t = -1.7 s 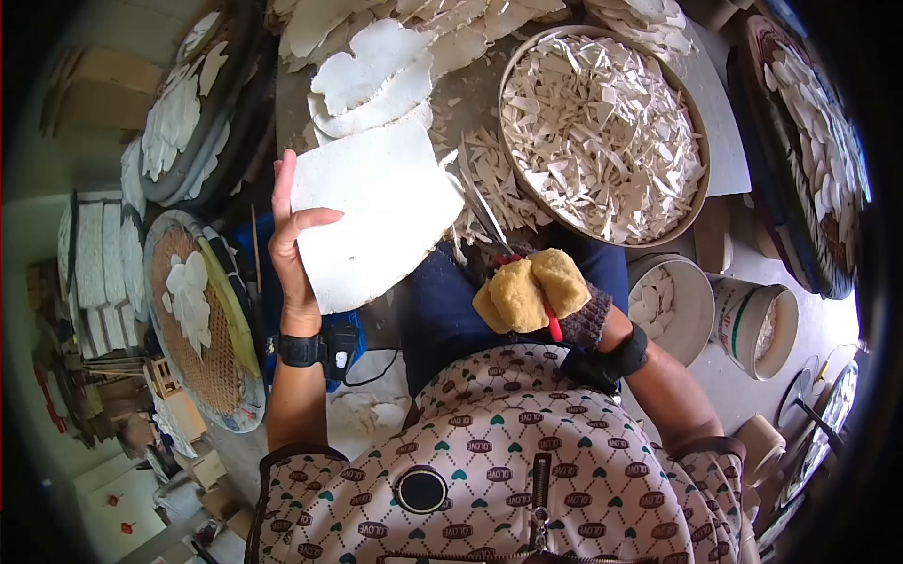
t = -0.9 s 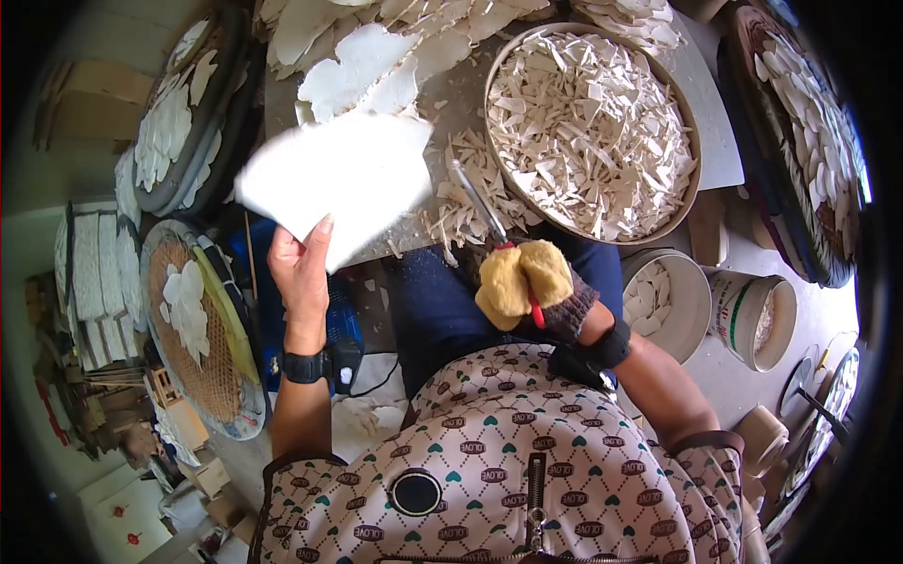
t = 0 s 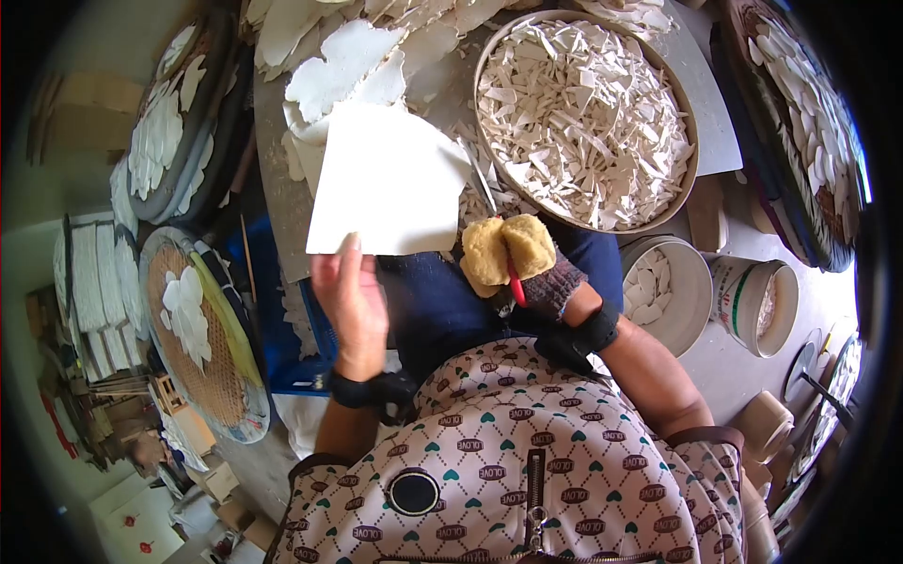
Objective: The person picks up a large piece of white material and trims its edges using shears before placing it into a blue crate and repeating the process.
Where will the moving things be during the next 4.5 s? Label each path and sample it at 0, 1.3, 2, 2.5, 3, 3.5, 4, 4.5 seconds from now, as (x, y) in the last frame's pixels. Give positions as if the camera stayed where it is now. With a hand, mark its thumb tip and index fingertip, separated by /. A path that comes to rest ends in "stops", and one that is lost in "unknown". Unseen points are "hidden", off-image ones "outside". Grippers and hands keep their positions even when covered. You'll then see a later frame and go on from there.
shears with padded red handles: (497, 219) (481, 229) (479, 231) (478, 223) (482, 223) (484, 231) (491, 224) (500, 248)
large squarish white slice: (387, 183) (376, 184) (373, 204) (383, 213) (394, 223) (397, 243) (396, 246) (360, 222)
left hand: (353, 242)/(333, 216) (386, 216)/(369, 190) (381, 238)/(372, 211) (386, 251)/(379, 223) (394, 262)/(390, 231) (391, 280)/(394, 251) (384, 281)/(387, 246) (314, 229)/(299, 193)
right hand: (486, 263)/(478, 249) (467, 285)/(457, 254) (466, 284)/(459, 266) (467, 276)/(464, 256) (469, 277)/(463, 258) (476, 276)/(471, 254) (489, 266)/(480, 253) (503, 281)/(494, 276)

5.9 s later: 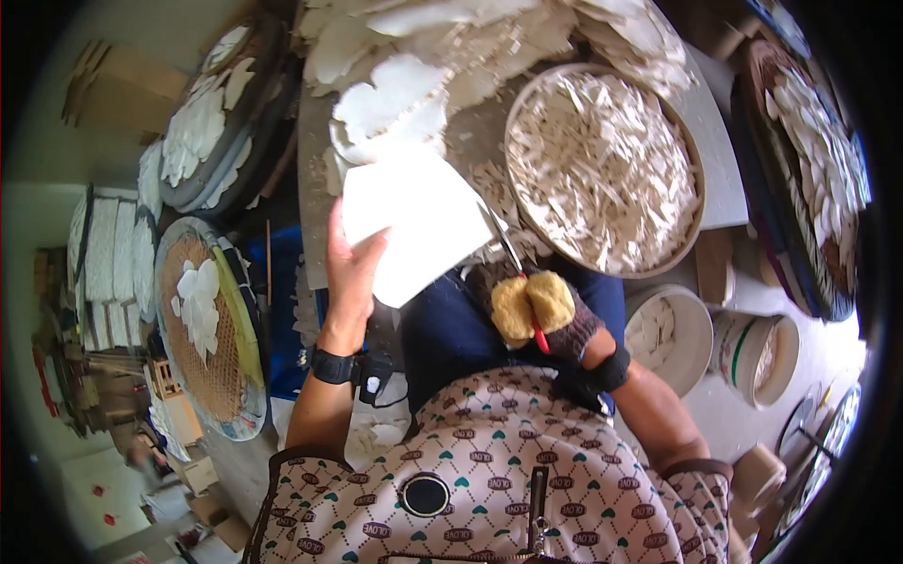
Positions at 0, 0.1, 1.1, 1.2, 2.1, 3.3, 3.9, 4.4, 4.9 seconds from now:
shears with padded red handles: (521, 275) (518, 273) (504, 275) (511, 275) (466, 292) (519, 262) (505, 269) (509, 269) (514, 287)
lobed white slice: (388, 96) (388, 96) (388, 96) (385, 94) (474, 224) (425, 230) (403, 209) (413, 196) (398, 255)
left hand: (389, 232)/(355, 194) (386, 230)/(356, 191) (339, 123)/(322, 118) (362, 119)/(331, 114) (420, 270)/(417, 237) (387, 264)/(377, 230) (430, 227)/(425, 214) (433, 219)/(437, 208) (403, 236)/(403, 233)
right hand: (515, 313)/(505, 301) (512, 305)/(504, 300) (498, 327)/(490, 302) (506, 323)/(500, 301) (453, 310)/(441, 282) (523, 294)/(503, 284) (495, 314)/(486, 293) (497, 329)/(494, 298) (551, 299)/(520, 295)

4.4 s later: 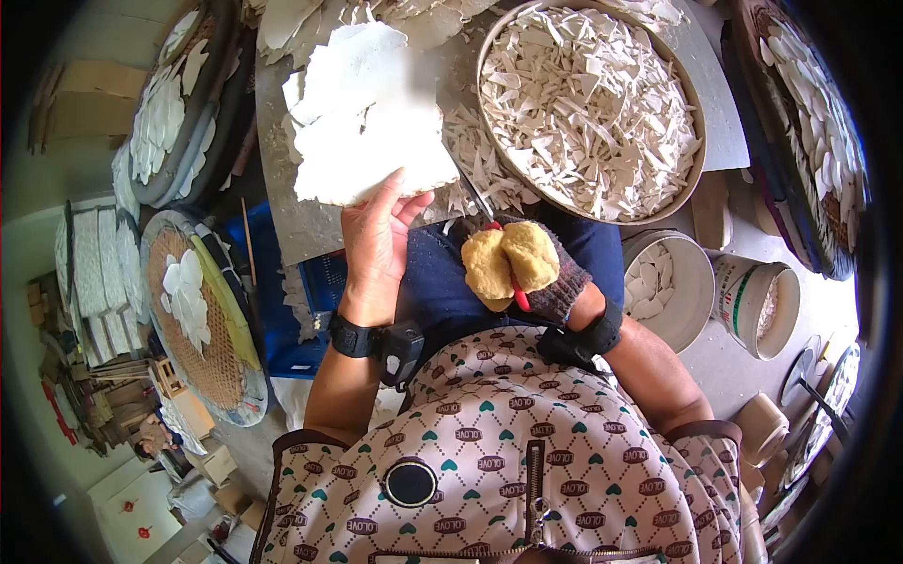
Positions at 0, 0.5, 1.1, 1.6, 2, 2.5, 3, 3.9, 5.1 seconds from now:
shears with padded red handles: (492, 223) (499, 245) (502, 251) (501, 228) (505, 220) (497, 217) (483, 235) (478, 227) (445, 223)
lobed white slice: (374, 152) (360, 222) (364, 221) (328, 129) (386, 158) (404, 142) (445, 135) (447, 120) (437, 132)
small white cut piece: hidden hidden hidden hidden hidden hidden hidden (410, 183) (388, 181)
left hand: (399, 175)/(404, 163) (364, 200)/(364, 197) (371, 198)/(376, 195) (364, 163)/(371, 144) (391, 191)/(391, 164) (408, 193)/(384, 163) (416, 192)/(396, 156) (396, 185)/(404, 169) (382, 187)/(372, 174)
right hand: (485, 292)/(478, 257) (543, 255)/(507, 253) (540, 271)/(505, 263) (504, 270)/(486, 254) (532, 234)/(502, 231) (514, 242)/(493, 231) (493, 266)/(470, 256) (487, 255)/(469, 246) (451, 273)/(437, 256)

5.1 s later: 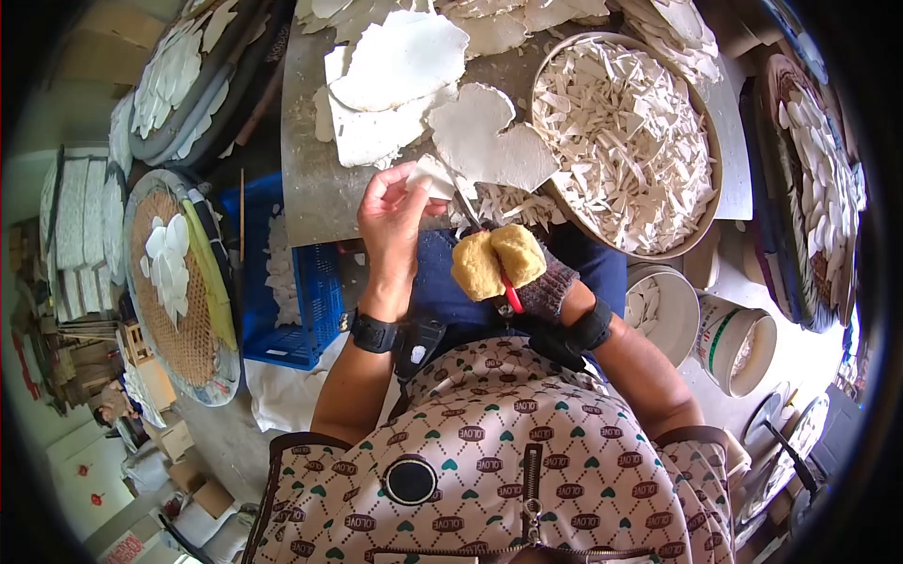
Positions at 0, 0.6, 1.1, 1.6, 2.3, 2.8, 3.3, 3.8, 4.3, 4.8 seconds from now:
shears with padded red handles: (480, 230) (475, 244) (474, 295) (513, 311) (508, 297) (503, 314) (499, 296) (488, 265) (489, 243) (489, 239)
lobed white slice: (488, 138) (488, 138) (488, 138) (454, 131) (290, 212) (312, 248) (362, 238) (430, 193) (447, 159) (469, 173)
small white cut piece: (432, 178) (428, 196) hidden hidden hidden hidden hidden hidden hidden hidden
left hand: (425, 183)/(416, 168) (423, 193)/(420, 180) (305, 227)/(292, 207) (433, 164)/(434, 155) (285, 255)/(283, 246) (274, 269)/(280, 250) (311, 245)/(317, 228) (374, 214)/(369, 190) (401, 205)/(394, 184) (415, 204)/(402, 176)
right hand: (477, 281)/(466, 261) (468, 287)/(461, 271) (482, 320)/(462, 305) (511, 345)/(495, 321) (510, 342)/(497, 319) (510, 361)/(489, 331) (509, 337)/(492, 320) (498, 303)/(482, 284) (500, 273)/(481, 256) (501, 281)/(480, 256)

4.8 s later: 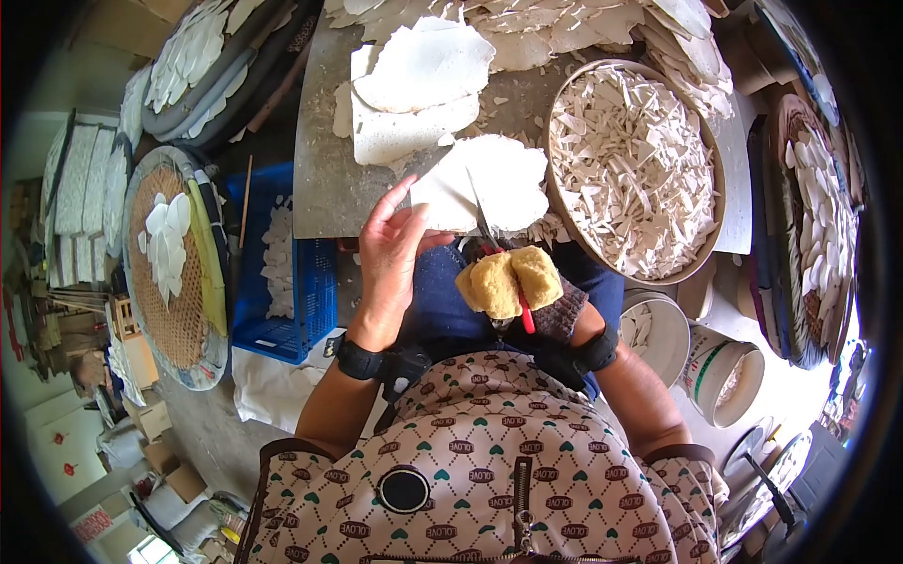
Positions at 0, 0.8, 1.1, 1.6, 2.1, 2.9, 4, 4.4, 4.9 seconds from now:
shears with padded red handles: (495, 250) (495, 239) (493, 236) (505, 225) (487, 249) (478, 260) (488, 253) (477, 269) (473, 322)
lobed white slice: (483, 183) (481, 171) (478, 166) (506, 142) stops
small white cut piece: hidden hidden hidden (428, 187) (425, 196) (420, 207) (431, 215) (409, 213) hidden
left hand: (428, 208)/(417, 179) (426, 193)/(418, 163) (423, 190)/(416, 161) (408, 193)/(409, 170) (408, 195)/(393, 171) (414, 211)/(403, 181) (427, 214)/(406, 179) (405, 211)/(397, 185) (408, 185)/(413, 172)
right hand: (503, 292)/(485, 266) (498, 283)/(478, 262) (493, 286)/(477, 260) (499, 278)/(493, 252) (484, 297)/(472, 280) (471, 304)/(459, 281) (476, 307)/(466, 284) (474, 311)/(467, 295) (479, 373)/(461, 327)

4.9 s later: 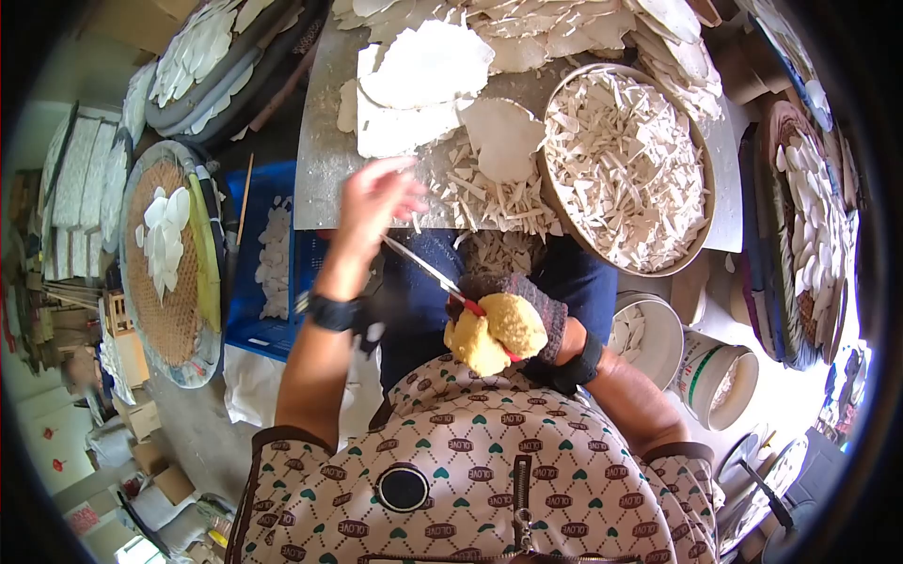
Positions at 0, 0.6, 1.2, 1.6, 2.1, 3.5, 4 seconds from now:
shears with padded red handles: (470, 305) (469, 304) (460, 303) (474, 302) (500, 289) (521, 271) (500, 263)
lobed white slice: (502, 138) (282, 274) hidden hidden hidden hidden hidden
rounded rough-edged white slice: (427, 65) (427, 65) (427, 65) (427, 65) (434, 62) (405, 163) (425, 207)
left hand: (410, 173)/(414, 163) (275, 292)/(283, 296) (268, 317)/(265, 305) (347, 126)/(335, 106) (398, 94)/(372, 64) (345, 138)/(349, 119) (401, 159)/(403, 140)
right hand: (476, 355)/(458, 309) (482, 348)/(468, 317) (462, 340)/(451, 317) (478, 345)/(466, 321) (504, 322)/(494, 305) (516, 303)/(506, 279) (505, 297)/(492, 282)

